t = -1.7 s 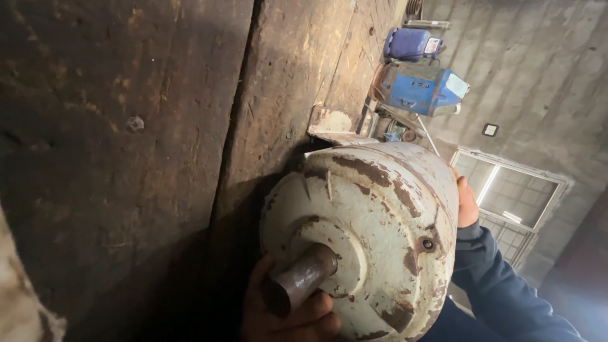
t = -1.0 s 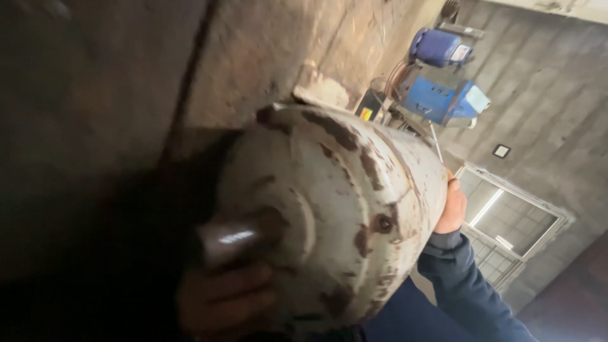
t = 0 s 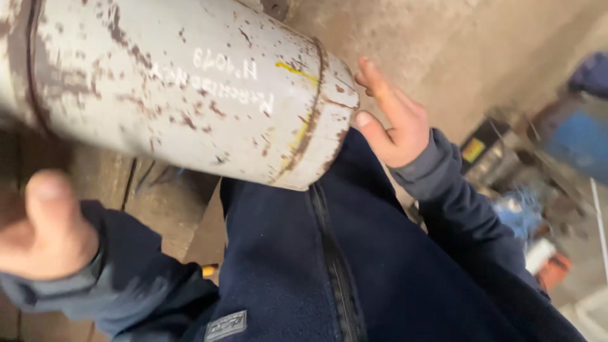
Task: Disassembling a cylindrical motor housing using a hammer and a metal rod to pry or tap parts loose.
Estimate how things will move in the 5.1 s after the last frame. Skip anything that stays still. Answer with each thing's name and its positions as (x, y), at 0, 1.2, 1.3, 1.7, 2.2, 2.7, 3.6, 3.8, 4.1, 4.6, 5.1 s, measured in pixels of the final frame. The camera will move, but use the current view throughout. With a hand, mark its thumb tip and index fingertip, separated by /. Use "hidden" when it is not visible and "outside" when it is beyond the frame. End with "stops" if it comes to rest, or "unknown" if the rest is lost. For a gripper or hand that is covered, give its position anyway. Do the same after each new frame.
grey cylindrical electric motor with chipped paint: (176, 85) (183, 80) (177, 81) (188, 76) (224, 82) (221, 78) (207, 81) stops
hammer with yellow handle: hidden (131, 330) (131, 330) (131, 330) (131, 330) (131, 330) (133, 274) (129, 273) (132, 265) (133, 258) hidden
left hand: (71, 188)/outside (363, 178)/(356, 150) (358, 185)/(351, 158) (331, 189)/(295, 169) (325, 166)/(265, 150) (326, 165)/(268, 149) (187, 250)/(165, 271) (177, 248)/(166, 268) (165, 240)/(165, 246) (193, 239)/(189, 231) (204, 152)/(151, 164)
right hand: (365, 110)/(375, 58) (359, 99)/(351, 76) (357, 104)/(348, 78) (356, 96)/(347, 68) (358, 101)/(347, 72) (360, 100)/(348, 69) (361, 83)/(343, 58) (355, 73)/(337, 47) (332, 53)/(318, 31) (276, 31)/(261, 14) outside

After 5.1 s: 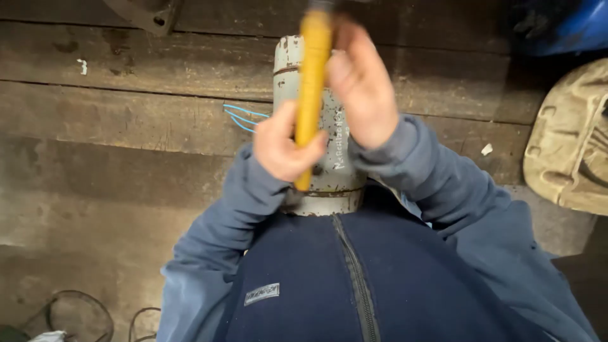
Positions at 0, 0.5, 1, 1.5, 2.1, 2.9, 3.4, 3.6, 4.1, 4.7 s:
hammer with yellow handle: (313, 71) (457, 23) (423, 11) (399, 5) (381, 15) (382, 8) (370, 21) (373, 24) (373, 17) (369, 26)
left hand: (324, 136)/(309, 114) (293, 44)/(285, 28) (274, 38)/(293, 43) (287, 44)/(297, 46) (284, 42)/(296, 43) (268, 35)/(294, 43) stops
right hand: (332, 79)/(326, 32) (432, 5)/outside (405, 28)/(400, 18) (392, 30)/(398, 10) (385, 32)/(383, 16) (390, 23)/(394, 17) (388, 34)/(387, 24) (390, 43)/(390, 28) (392, 29)/(394, 22) (388, 35)/(387, 26)

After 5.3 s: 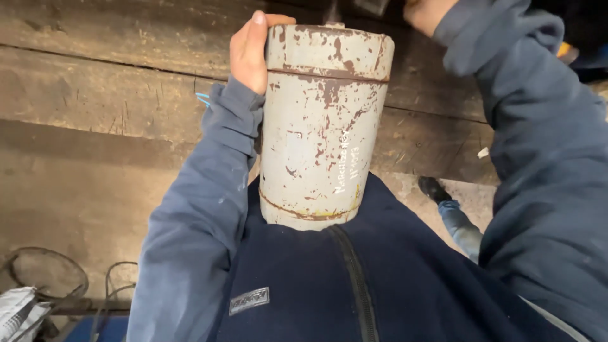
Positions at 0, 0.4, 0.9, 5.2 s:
hammer with yellow handle: (380, 6) (381, 12) (376, 3) (486, 58)
right hand: (405, 16)/(407, 9) (399, 27)/(397, 14) (407, 7)/(408, 4) (472, 67)/(480, 65)

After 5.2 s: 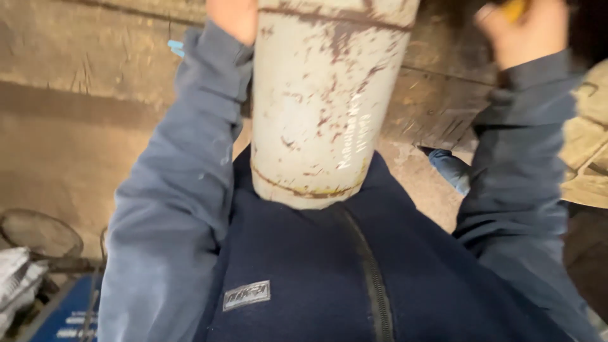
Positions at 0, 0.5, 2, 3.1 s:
grey cylindrical electric motor with chipped paint: hidden (303, 94) (344, 68) (320, 109)
hammer with yellow handle: (514, 11) (473, 42) (481, 66) (481, 66)
right hand: (497, 23)/(507, 19) (461, 38)/(481, 22) outside (331, 218)/(364, 187)

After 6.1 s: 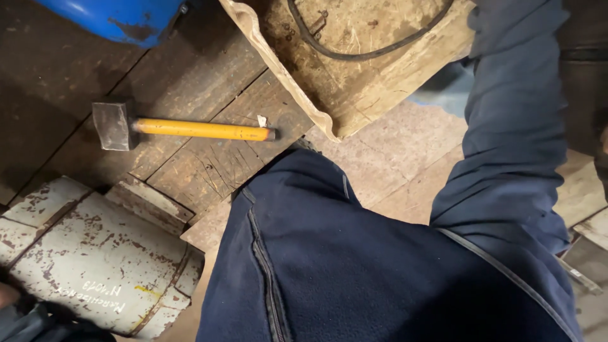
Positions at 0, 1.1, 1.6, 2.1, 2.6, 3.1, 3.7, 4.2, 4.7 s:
grey cylindrical electric motor with chipped paint: (90, 261) (90, 261) (90, 261) (90, 261) (90, 261) (136, 301) (100, 280) (105, 283) (108, 285)
small metal nut: hidden hidden hidden hidden hidden hidden (8, 186) (17, 221) (22, 227)

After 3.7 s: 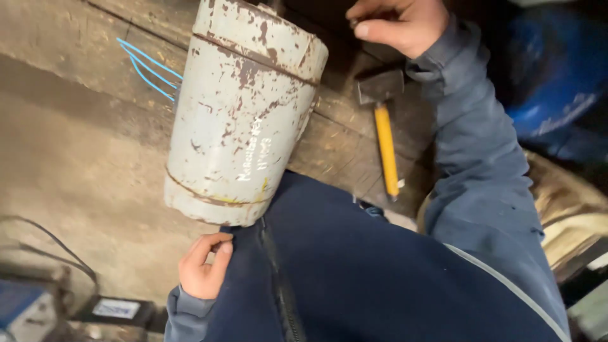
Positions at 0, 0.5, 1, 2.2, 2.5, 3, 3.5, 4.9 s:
grey cylindrical electric motor with chipped paint: (242, 116) (229, 118) (231, 123) (232, 120) (229, 124) (232, 126) (230, 124) (230, 121)
small metal nut: (353, 23) (314, 33) (314, 42) hidden hidden hidden hidden hidden
left hand: (228, 246)/(223, 239) (240, 237)/(234, 235) (242, 238)/(242, 235) (244, 232)/(241, 231) stops
right hand: (365, 26)/(357, 6) (325, 34)/(314, 25) (322, 37)/(312, 31) (313, 28)/(320, 23) (307, 24)/(333, 26) (305, 14)/(339, 34) (302, 7)/(330, 30) (314, 24)/(324, 25)

